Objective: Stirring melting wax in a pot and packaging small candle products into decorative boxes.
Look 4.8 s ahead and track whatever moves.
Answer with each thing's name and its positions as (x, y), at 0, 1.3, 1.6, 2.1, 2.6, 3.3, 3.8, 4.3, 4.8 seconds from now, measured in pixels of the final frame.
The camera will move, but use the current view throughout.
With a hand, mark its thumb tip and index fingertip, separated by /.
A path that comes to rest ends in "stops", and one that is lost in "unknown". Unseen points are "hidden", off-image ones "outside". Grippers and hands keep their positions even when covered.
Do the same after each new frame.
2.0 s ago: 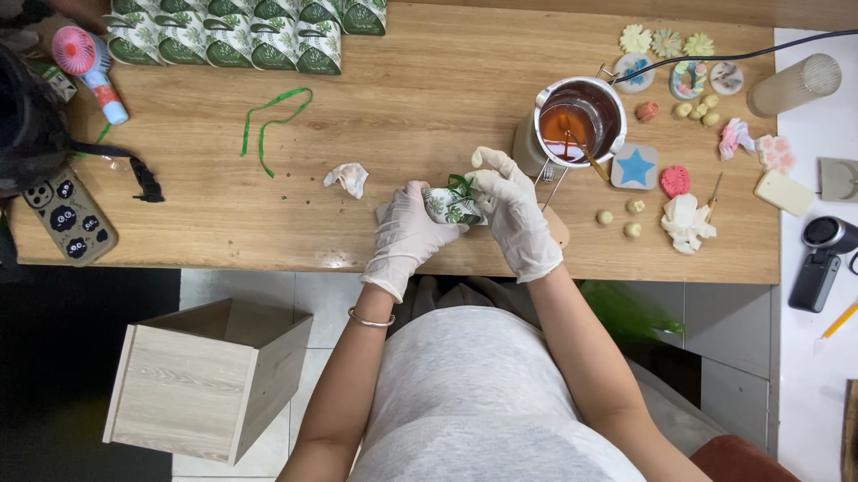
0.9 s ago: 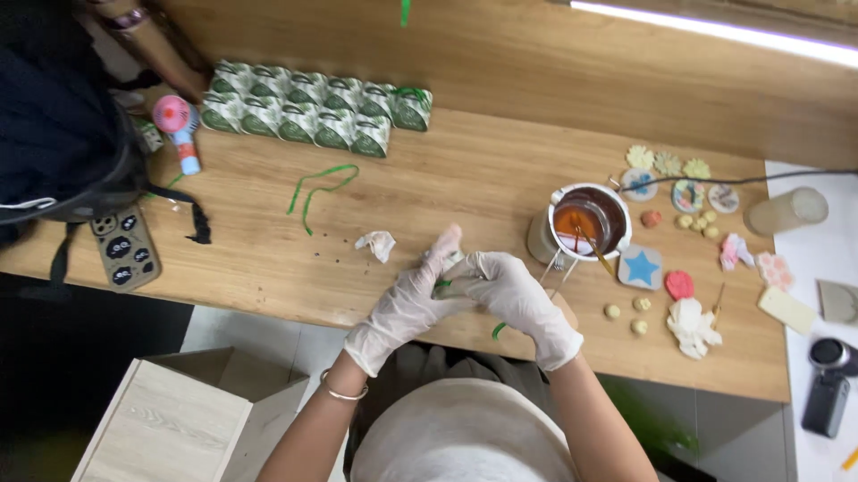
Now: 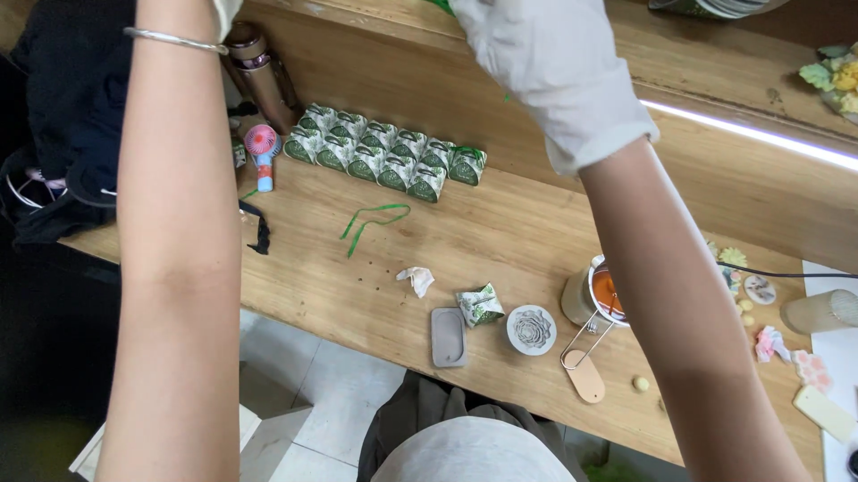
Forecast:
green and white gift box: (479, 305) (478, 318) (478, 317) (477, 319) (479, 319) (474, 324) (470, 317) (475, 328) (479, 325)
left hand: (317, 75)/(308, 44) (474, 314)/(472, 301) (473, 319)/(470, 300) (473, 320)/(467, 303) (473, 322)/(468, 301) (469, 321)/(465, 306) (454, 320)/(449, 320) (457, 322)/(452, 315) (463, 332)/(445, 320)
right hand: (474, 5)/(481, 16) (493, 313)/(495, 322) (491, 310)/(492, 316) (489, 310)/(491, 316) (486, 313)/(493, 320) (485, 314)/(487, 323) (458, 335)/(475, 301) (490, 317)/(485, 312) (520, 311)/(515, 310)

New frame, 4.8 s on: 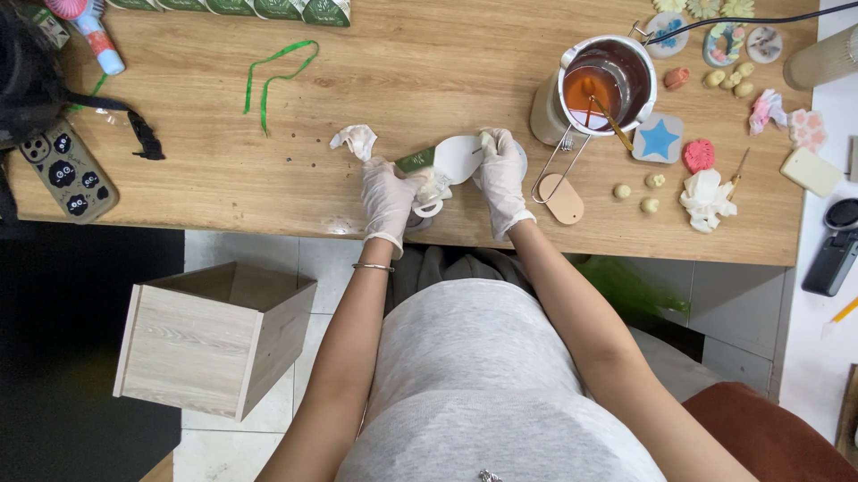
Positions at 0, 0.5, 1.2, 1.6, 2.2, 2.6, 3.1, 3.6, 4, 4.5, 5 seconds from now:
clear printed plastic bag: hidden (423, 147) (482, 170) (480, 173) (451, 159) (453, 155) (483, 162) (527, 130) (511, 149) (552, 158) (505, 169)
cream flower candle: hidden (416, 149) (462, 166) (451, 174) (421, 155) (423, 152) (462, 168) (717, 127) (690, 122) (701, 111) (701, 111)
left hand: (421, 177)/(397, 167) (401, 159)/(382, 159) (452, 181)/(449, 156) (453, 174)/(448, 163) (415, 158)/(404, 149) (415, 150)/(401, 136) (456, 164)/(442, 150) (458, 158)/(422, 93) (458, 175)/(445, 143) (486, 157)/(485, 141) (462, 167)/(462, 145)
right hand: (483, 135)/(477, 135) (420, 156)/(424, 135) (468, 165)/(459, 153) (460, 174)/(467, 158) (494, 139)/(480, 146) (479, 165)/(461, 157) (487, 163)/(471, 150) (739, 142)/(733, 134) (703, 119)/(706, 121) (569, 163)/(606, 118) (504, 170)/(506, 163)

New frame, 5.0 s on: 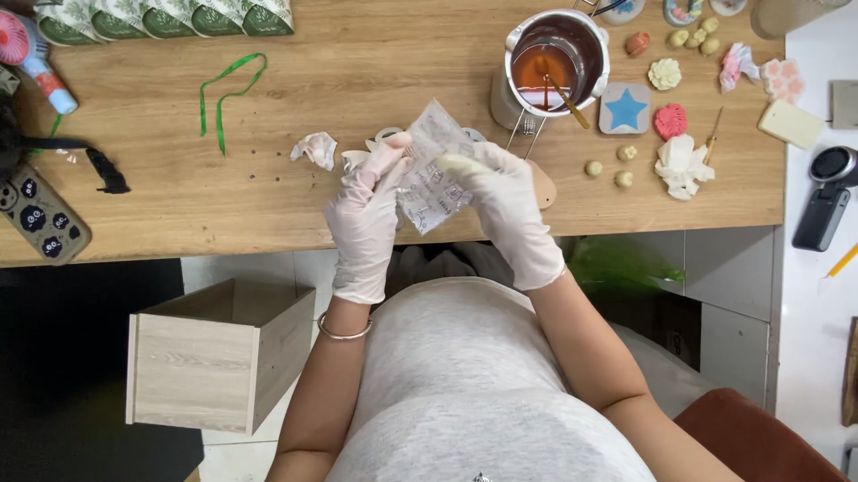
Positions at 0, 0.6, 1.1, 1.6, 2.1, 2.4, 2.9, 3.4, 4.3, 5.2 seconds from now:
green and white gift box: outside outside outside outside outside outside (356, 28) (390, 148) stops
green ribbon: outside outside outside outside outside outside outside (389, 136) (390, 146) (410, 112)
clear printed plastic bag: (432, 167) (404, 188) (416, 197) (403, 204) (306, 108) (294, 119) stops
left hand: (404, 166)/(399, 143) (357, 148)/(374, 159) (391, 161)/(388, 152) (405, 225)/(392, 194) (326, 125)/(277, 90) outside (363, 16)/(352, 9) (403, 148)/(391, 112) (398, 151)/(380, 117) (383, 128)/(381, 136)
right hand: (449, 163)/(453, 154) (434, 184)/(442, 172) (449, 147)/(458, 154) (446, 152)/(454, 135) (428, 178)/(425, 158) (431, 173)/(425, 160) (419, 171)/(416, 161) (410, 146)/(396, 102) (406, 144)/(410, 153) (396, 155)/(409, 157)

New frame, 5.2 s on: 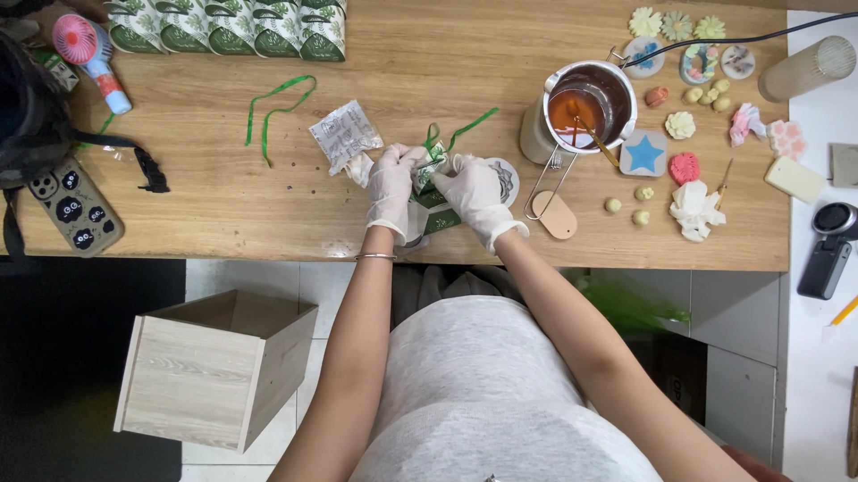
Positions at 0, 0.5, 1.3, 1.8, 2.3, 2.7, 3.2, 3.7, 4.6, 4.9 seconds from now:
green and white gift box: (430, 171) (436, 187) (437, 185) (434, 184) (436, 167) (427, 163) (427, 163) (448, 158) (430, 172) (438, 167)
green ribbon: (450, 137) (441, 140) (439, 134) (440, 140) (480, 85) (440, 152) (245, 115) (254, 123) stops
left hand: (422, 149)/(418, 156) (430, 169)/(414, 147) (430, 160)/(408, 139) (429, 164)/(411, 140) (452, 175)/(400, 125) (444, 156)/(440, 140) (204, 64)/(194, 65) (443, 150)/(437, 147) (412, 173)/(412, 168) (420, 176)/(421, 171)
right hand: (434, 174)/(445, 177) (435, 163)/(442, 161) (438, 160)/(446, 161) (436, 150)/(442, 152) (528, 75)/(535, 72) (448, 130)/(452, 129) (467, 130)/(466, 124) (448, 146)/(455, 148) (418, 167)/(434, 147) (436, 149)/(439, 138)

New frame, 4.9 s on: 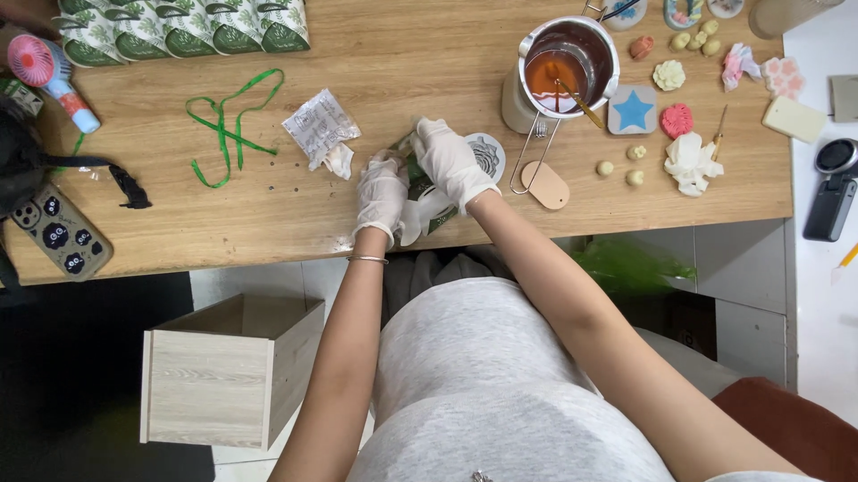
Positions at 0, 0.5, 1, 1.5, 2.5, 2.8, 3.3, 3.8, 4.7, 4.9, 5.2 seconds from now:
green and white gift box: (413, 163) (421, 159) (409, 161) (428, 178) stops
clear printed plastic bag: hidden (405, 146) (405, 146) (408, 119) (436, 152) (435, 146) (416, 132) (428, 136) (431, 136) (426, 140) (424, 135)
yellow tulip candle: hidden (407, 151) (407, 151) (415, 120) (422, 145) (413, 140) (388, 129) (444, 153) (693, 113) (697, 94) (701, 67)
left hand: (403, 168)/(403, 163) (425, 168)/(402, 150) (404, 165)/(388, 163) (403, 163)/(372, 120) (440, 161)/(403, 126) (434, 155)/(401, 116) (409, 145)/(374, 124) (429, 154)/(415, 148) (403, 168)/(359, 108) (403, 166)/(369, 124) (401, 156)/(365, 144)
right hand: (414, 140)/(416, 128) (452, 124)/(443, 117) (439, 132)/(445, 106) (421, 126)/(418, 109) (438, 161)/(446, 159) (449, 147)/(460, 127) (466, 140)/(469, 140) (453, 154)/(444, 156) (707, 93)/(705, 104) (714, 85)/(714, 97) (632, 72)/(634, 79)

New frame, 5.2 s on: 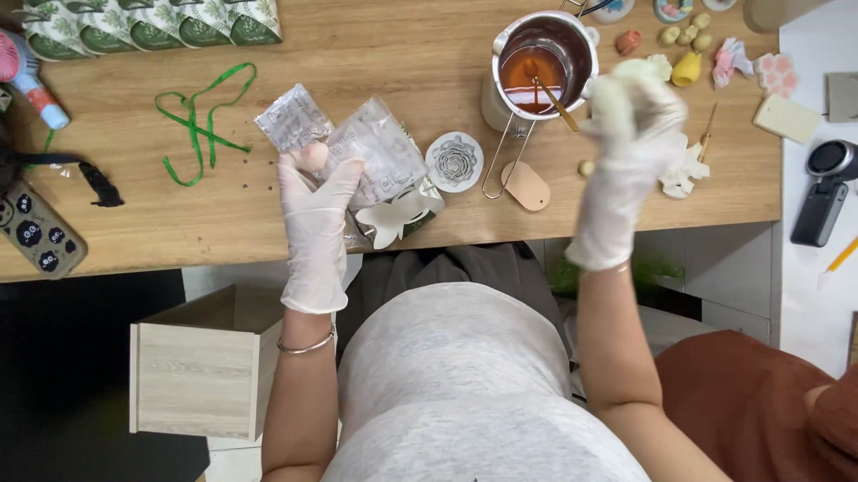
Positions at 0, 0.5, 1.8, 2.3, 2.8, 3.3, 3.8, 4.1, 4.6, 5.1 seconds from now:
green and white gift box: (398, 214) (398, 214) (398, 214) (398, 214) (398, 214) (390, 214) (355, 143) (383, 165) (385, 163) (377, 168)
green and white gift box: (396, 185) (396, 185) (396, 185) (396, 185) (396, 185) (376, 148) (383, 185) (369, 187) (375, 175) (367, 179)
green and white gift box: (253, 21) (253, 21) (253, 21) (279, 22) (367, 95) (355, 97) stops
clear printed plastic bag: (374, 151) (369, 184) (308, 116) (287, 124) (287, 124) (287, 124) (287, 124) (287, 124) (287, 124) (285, 117)
left hand: (358, 167)/(321, 154) (334, 179)/(329, 183) (309, 138)/(272, 143) (257, 12)/outside (361, 89)/(354, 80) (367, 175)/(355, 164) (361, 179)/(356, 174) (354, 182)/(347, 170) (353, 183)/(343, 164) (328, 145)/(308, 119)
right hand: (595, 87)/(597, 95) (418, 168)/(431, 145) (411, 167)/(409, 174) (429, 165)/(428, 171) (438, 171)/(444, 176) (420, 241)/(415, 230) (402, 198)/(385, 194) (404, 203)/(397, 198) (371, 197)/(391, 163) (392, 158)/(395, 155)

